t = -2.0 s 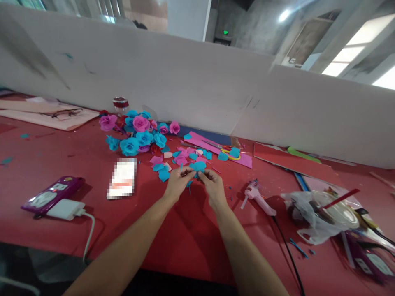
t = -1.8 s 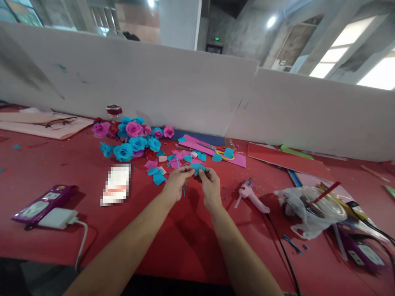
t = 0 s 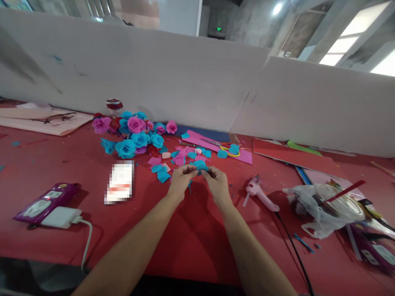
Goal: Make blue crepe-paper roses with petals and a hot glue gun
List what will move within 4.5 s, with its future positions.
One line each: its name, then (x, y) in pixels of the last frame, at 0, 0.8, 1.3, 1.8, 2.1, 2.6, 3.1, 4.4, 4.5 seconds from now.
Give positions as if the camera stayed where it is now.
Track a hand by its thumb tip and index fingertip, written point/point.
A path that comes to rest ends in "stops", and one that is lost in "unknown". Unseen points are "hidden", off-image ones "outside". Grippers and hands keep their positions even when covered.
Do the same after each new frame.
blue crepe-paper petal: (201, 166) (201, 165) (199, 166) (200, 166) (201, 165) (200, 166) (198, 165) (200, 179) (201, 180)
right hand: (203, 171)/(200, 172) (209, 167)/(207, 169) (201, 171)/(199, 171) (209, 166)/(208, 166) (204, 169)/(203, 169) (203, 169)/(202, 171) (201, 169)/(202, 168) (263, 200)/(259, 192) (263, 202)/(260, 193)

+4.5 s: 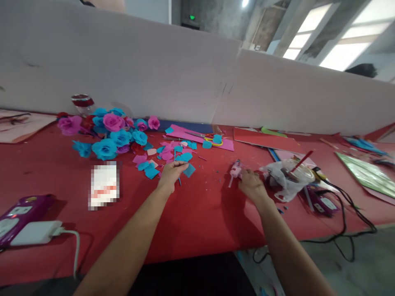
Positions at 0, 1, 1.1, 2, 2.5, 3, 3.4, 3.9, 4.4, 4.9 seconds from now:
pink hot glue gun: (237, 171) (229, 171) (223, 173) (210, 178) (211, 175) (213, 172) (213, 172) (230, 164) (236, 165) (236, 165)
blue crepe-paper petal: (189, 170) (189, 174) (190, 175) (190, 175) (190, 174) (190, 175) (190, 175) (191, 172) (180, 161) (186, 176)
thin flower stem stick: (180, 179) hidden hidden hidden hidden hidden hidden hidden hidden (180, 164)
left hand: (189, 164)/(187, 165) (189, 170)/(189, 170) (189, 170)/(189, 171) (190, 171)/(189, 172) (188, 175)/(189, 171) (188, 175)/(189, 171) (188, 175)/(188, 171) (189, 171)/(187, 166) (180, 163)/(175, 159) (184, 174)/(185, 165)
right hand: (244, 181)/(242, 174) (228, 176)/(229, 182) (221, 179)/(222, 187) (210, 183)/(214, 192) (211, 181)/(216, 191) (212, 178)/(217, 186) (212, 177)/(218, 188) (233, 169)/(231, 163) (210, 151)/(204, 149) (186, 168)/(182, 166)

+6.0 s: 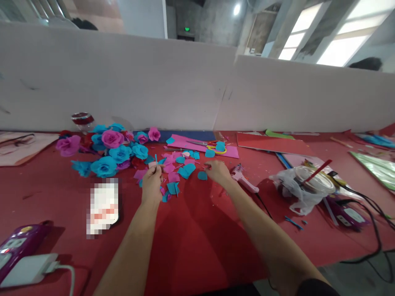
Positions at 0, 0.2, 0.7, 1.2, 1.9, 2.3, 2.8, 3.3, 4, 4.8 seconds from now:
pink hot glue gun: (243, 179) (243, 179) (243, 179) (243, 179) (243, 179) (236, 179) (239, 192) (219, 204) (221, 202) (235, 186)
blue crepe-paper petal: hidden hidden hidden (188, 164) (194, 178) (195, 193) (197, 198) (197, 198) (197, 198) (195, 194)
thin flower stem stick: (156, 162) (158, 167) (161, 166) (169, 171) (175, 180) hidden hidden hidden hidden hidden
left hand: (163, 165)/(164, 167) (164, 165)/(165, 168) (168, 166)/(167, 173) (183, 170)/(182, 167) (182, 174)/(179, 171) (195, 190)/(193, 189) (196, 197)/(195, 196) (196, 197)/(195, 197) (196, 197)/(195, 197) (194, 191)/(192, 190)
right hand: (206, 168)/(203, 167) (206, 159)/(201, 159) (198, 157)/(197, 155) (188, 161)/(188, 157) (197, 177)/(197, 174) (237, 185)/(233, 174) (235, 200)/(231, 193) (218, 214)/(211, 209) (218, 212)/(212, 203) (235, 191)/(233, 187)

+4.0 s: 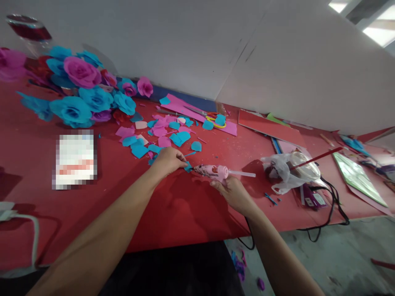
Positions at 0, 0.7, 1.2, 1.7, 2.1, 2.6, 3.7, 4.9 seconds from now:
pink hot glue gun: (215, 173) (230, 160) (237, 157) stops
blue crepe-paper petal: (188, 166) (187, 162) (184, 160) outside (193, 131) (196, 135) (194, 137) (194, 140)
thin flower stem stick: hidden hidden hidden (157, 127) (169, 129) (182, 140) (185, 142) (185, 143)
left hand: (187, 166)/(186, 166) (186, 159)/(185, 158) (184, 158)/(183, 143) (165, 124)/(168, 131) (174, 129)/(175, 132) (186, 140)/(185, 142) (189, 142)/(188, 144) (187, 142)/(189, 140)
right hand: (210, 182)/(204, 173) (229, 166)/(227, 162) (188, 150)/(181, 148) outside (200, 130)/(198, 130) (203, 134)/(200, 133) (201, 135)/(200, 136) (198, 138)/(197, 136)

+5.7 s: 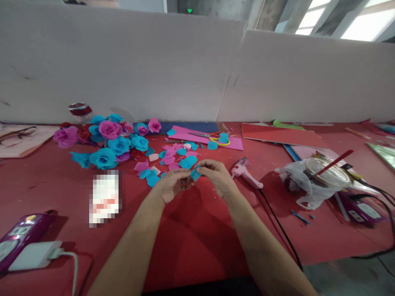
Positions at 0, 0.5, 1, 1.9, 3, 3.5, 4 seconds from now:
blue crepe-paper petal: (195, 174) (198, 175) (187, 159) (187, 159) (184, 160) (182, 161) (181, 162)
thin flower stem stick: (191, 180) (193, 188) (186, 169) stops
left hand: (193, 172)/(192, 174) (195, 177)/(195, 178) (186, 164)/(185, 163) (188, 167)/(188, 167) (188, 167)/(178, 162) (185, 166)/(176, 160) (188, 169)/(179, 159)
right hand: (198, 169)/(196, 169) (197, 170)/(196, 170) (187, 172)/(186, 172) (186, 173)/(185, 174) (185, 174)/(184, 174) (188, 172)/(186, 172) (185, 175)/(186, 182)

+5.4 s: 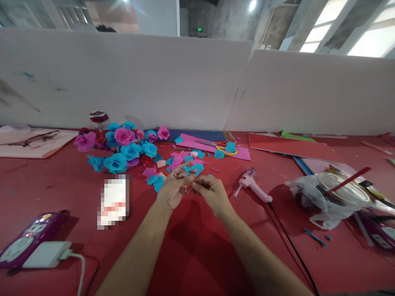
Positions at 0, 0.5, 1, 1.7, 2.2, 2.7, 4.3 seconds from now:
blue crepe-paper petal: (187, 171) (189, 171) (191, 169) (192, 169) (176, 163) (181, 166) (142, 158)
thin flower stem stick: (192, 182) (192, 181) (193, 179) (195, 179) (184, 171) (187, 178) (150, 167)
left hand: (195, 178)/(191, 163) (195, 177)/(194, 176) (198, 179)/(195, 170) (199, 179)/(196, 168) (187, 170)/(184, 170) (190, 169)/(186, 170) (154, 164)/(159, 165)
right hand: (191, 183)/(191, 186) (191, 184)/(190, 187) (191, 182)/(189, 184) (194, 181)/(189, 183) (203, 177)/(198, 177) (191, 183)/(189, 183) (198, 179)/(198, 188)

